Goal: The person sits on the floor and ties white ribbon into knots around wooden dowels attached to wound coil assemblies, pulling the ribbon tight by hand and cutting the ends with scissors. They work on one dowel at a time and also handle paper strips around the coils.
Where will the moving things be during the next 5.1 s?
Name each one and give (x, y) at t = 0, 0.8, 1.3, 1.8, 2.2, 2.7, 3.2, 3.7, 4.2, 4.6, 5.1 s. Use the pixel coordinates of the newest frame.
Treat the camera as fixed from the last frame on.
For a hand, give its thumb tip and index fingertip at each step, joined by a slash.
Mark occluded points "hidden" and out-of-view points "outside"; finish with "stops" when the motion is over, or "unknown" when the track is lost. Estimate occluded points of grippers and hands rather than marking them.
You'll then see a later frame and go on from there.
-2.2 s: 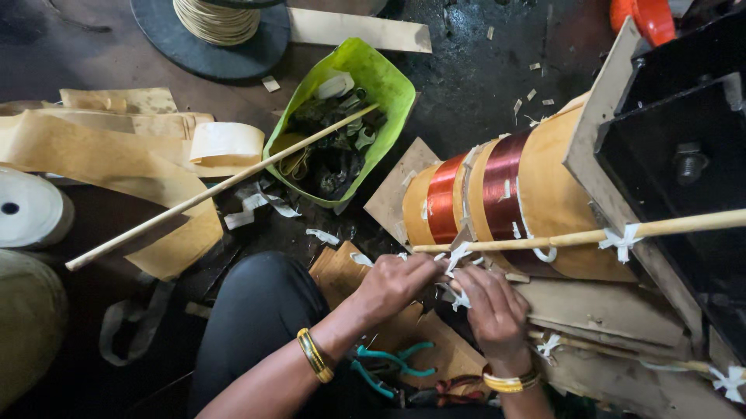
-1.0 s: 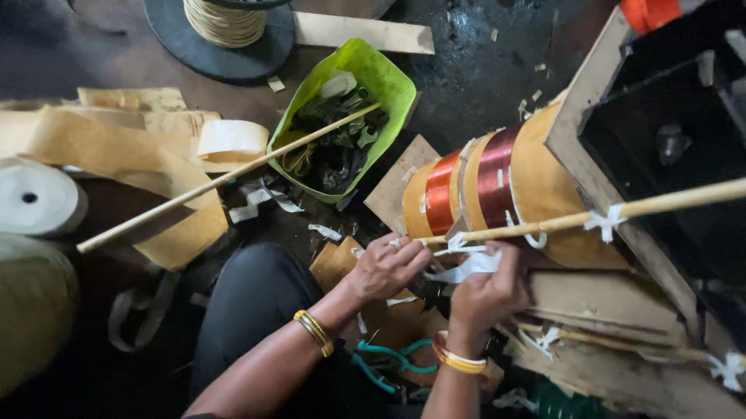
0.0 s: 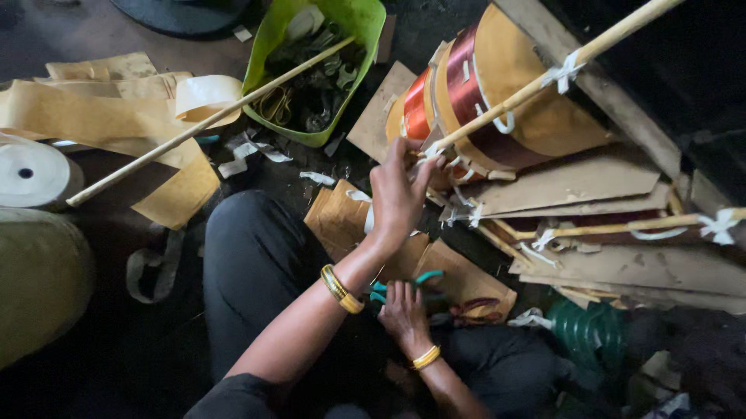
teal-handled cutters: (385, 292) (449, 202) (453, 198) (449, 192) (445, 192) (438, 195) (431, 309) stops
long white ribbon: (371, 219) (361, 212) (407, 175) (399, 220) (398, 225) (398, 225) (445, 290) (439, 321) (480, 369) (495, 356) (479, 346)
left hand: (440, 157)/(419, 148) (424, 168)/(425, 167) (428, 174)/(433, 185) (425, 171)/(429, 181) (422, 168)/(425, 179) (408, 169)/(409, 178) (463, 296)/(480, 284) (397, 261)/(415, 247) (409, 286)/(424, 279) (464, 350)/(470, 349) (524, 305)/(543, 299)
right hand: (382, 304)/(391, 278) (438, 213)/(440, 193) (443, 209)/(449, 200) (437, 203)/(445, 188) (433, 200)/(437, 191) (421, 207)/(421, 209) (441, 304)/(441, 286) outside outside (563, 357)/(552, 338) (530, 284)/(528, 283)

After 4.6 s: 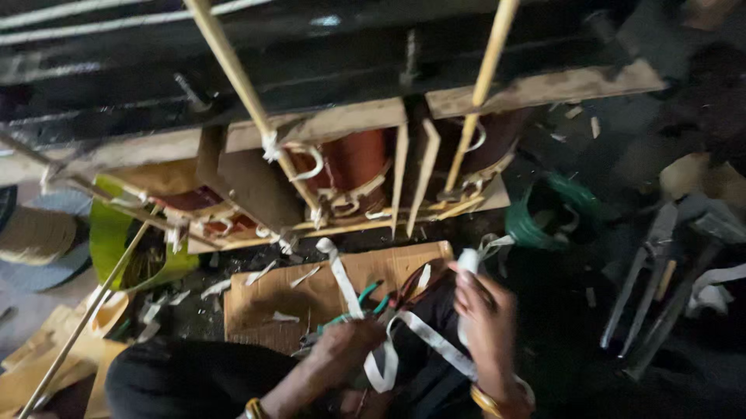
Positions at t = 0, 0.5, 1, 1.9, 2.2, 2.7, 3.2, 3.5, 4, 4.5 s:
long white ribbon: (408, 326) (410, 322) (394, 324) (357, 313) (367, 325) (376, 336) (363, 320) (356, 310) (357, 318) (360, 318)
left hand: (379, 341)/(389, 335) (407, 259)/(424, 240) (426, 229)/(427, 221) (387, 214)/(382, 210) (384, 214)/(378, 212) (397, 238)/(395, 232) (415, 242)/(412, 237) (413, 238)/(412, 235) (412, 242)/(422, 239) (413, 241)/(412, 247)
right hand: (465, 279)/(453, 267) (431, 229)/(431, 229) (415, 215)/(409, 221) (390, 211)/(387, 216) (392, 216)/(394, 224) (429, 225)/(429, 210) (412, 246)/(413, 245) (416, 250)/(411, 251) (434, 264)/(433, 250) (434, 265)/(426, 259)

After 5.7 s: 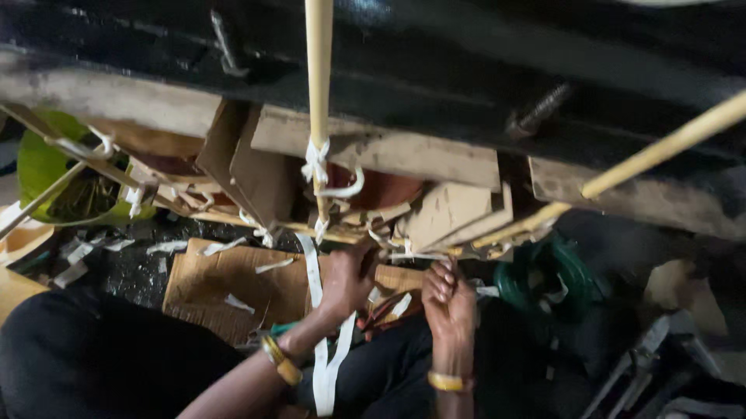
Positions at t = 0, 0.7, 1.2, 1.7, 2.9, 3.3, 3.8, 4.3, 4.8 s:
teal-handled cutters: (285, 335) (285, 335) (285, 335) (285, 335) (285, 335) (285, 335) (272, 338) (456, 355) (434, 281)
long white ribbon: (329, 355) (328, 327) (333, 326) (334, 326) (320, 359) (331, 324) (320, 313) (335, 385) (341, 376)
left hand: (380, 254)/(376, 250) (406, 271)/(409, 269) (410, 266)/(417, 262) (407, 275)/(409, 270) (411, 282)/(430, 258) (425, 274)/(409, 264) (407, 270)/(408, 255) (406, 263)/(412, 266) (404, 267)/(407, 277)
right hand: (456, 263)/(454, 271) (421, 276)/(417, 259) (420, 270)/(417, 261) (418, 288)/(426, 286) (429, 298)/(427, 299) (359, 363)/(370, 354) (278, 334)/(277, 311) (471, 354)/(441, 344) (435, 291)/(427, 279)

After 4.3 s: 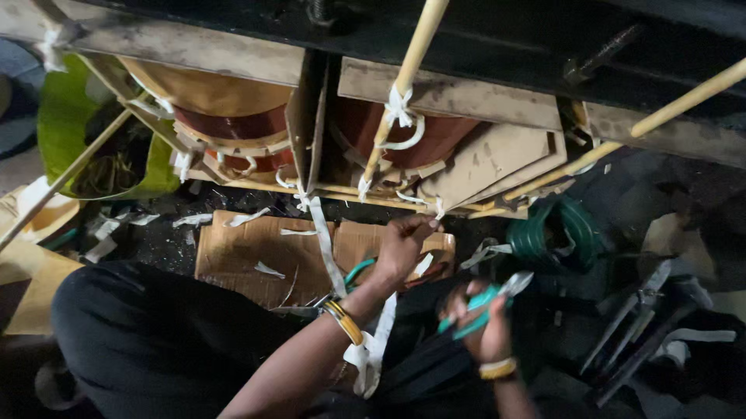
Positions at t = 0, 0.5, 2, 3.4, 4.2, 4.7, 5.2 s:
teal-handled cutters: (487, 303) (455, 240) (427, 263) stops
long white ribbon: (373, 338) (380, 329) (368, 321) (355, 316) (349, 332) (348, 327) (337, 287)
left hand: (434, 222)/(439, 225) (432, 227)/(436, 235) (373, 228)/(376, 228) (392, 224)/(395, 206) (418, 232)/(421, 222) (421, 240)/(426, 220) (408, 235)/(420, 234)
right hand: (501, 301)/(472, 295) (456, 251)/(448, 239) (398, 258)/(393, 245) (399, 202)/(396, 198) (436, 222)/(434, 211) (431, 218)/(417, 224) (429, 258)/(433, 247)

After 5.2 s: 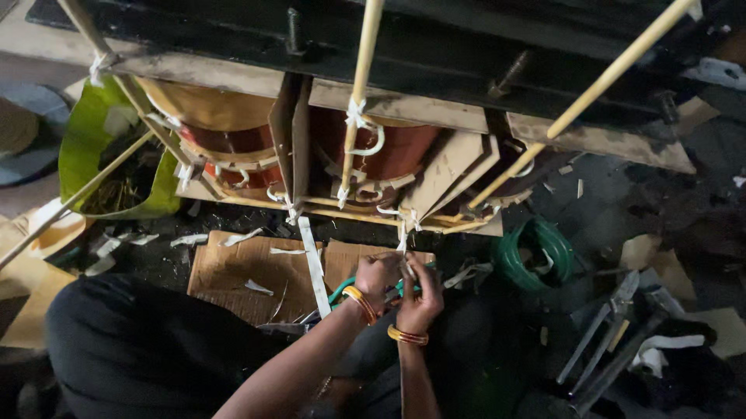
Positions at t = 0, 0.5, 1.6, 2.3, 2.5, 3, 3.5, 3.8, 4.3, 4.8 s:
long white ribbon: (323, 303) (339, 312) (326, 302) (337, 309) (327, 310) (336, 310) (342, 314) (342, 311) (390, 296) (321, 288)
left hand: (390, 254)/(402, 254) (399, 246)/(398, 252) (405, 255)/(400, 252) (401, 267)/(412, 249) (401, 262)/(405, 250) (407, 246)/(405, 240) (403, 269)/(398, 244) (404, 253)/(405, 247) (398, 242)/(404, 247) (404, 264)/(413, 250)
right hand: (409, 272)/(412, 261) (411, 248)/(395, 250) (411, 267)/(403, 260) (417, 273)/(415, 270) (413, 259)/(409, 253) (417, 246)/(410, 240) (413, 259)/(418, 261) (414, 263)/(415, 254) (409, 274)/(416, 277) (395, 271)/(400, 265)

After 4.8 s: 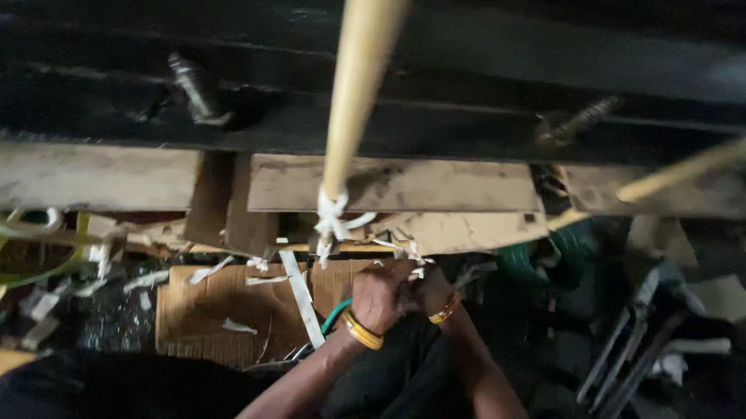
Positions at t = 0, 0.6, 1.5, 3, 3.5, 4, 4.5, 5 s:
teal-handled cutters: hidden (409, 303) (422, 271) hidden hidden hidden (440, 304) (440, 304)
long white ribbon: (310, 320) (316, 339) (317, 326) hidden hidden (313, 259) (374, 274) (452, 290)
left hand: (403, 284)/(412, 267) (399, 263)/(392, 254) (400, 259)/(405, 260) (469, 218)/(461, 219) unknown
right hand: (391, 286)/(397, 278) (420, 294)/(414, 275) (414, 272)/(417, 260) (476, 178)/(470, 167) unknown

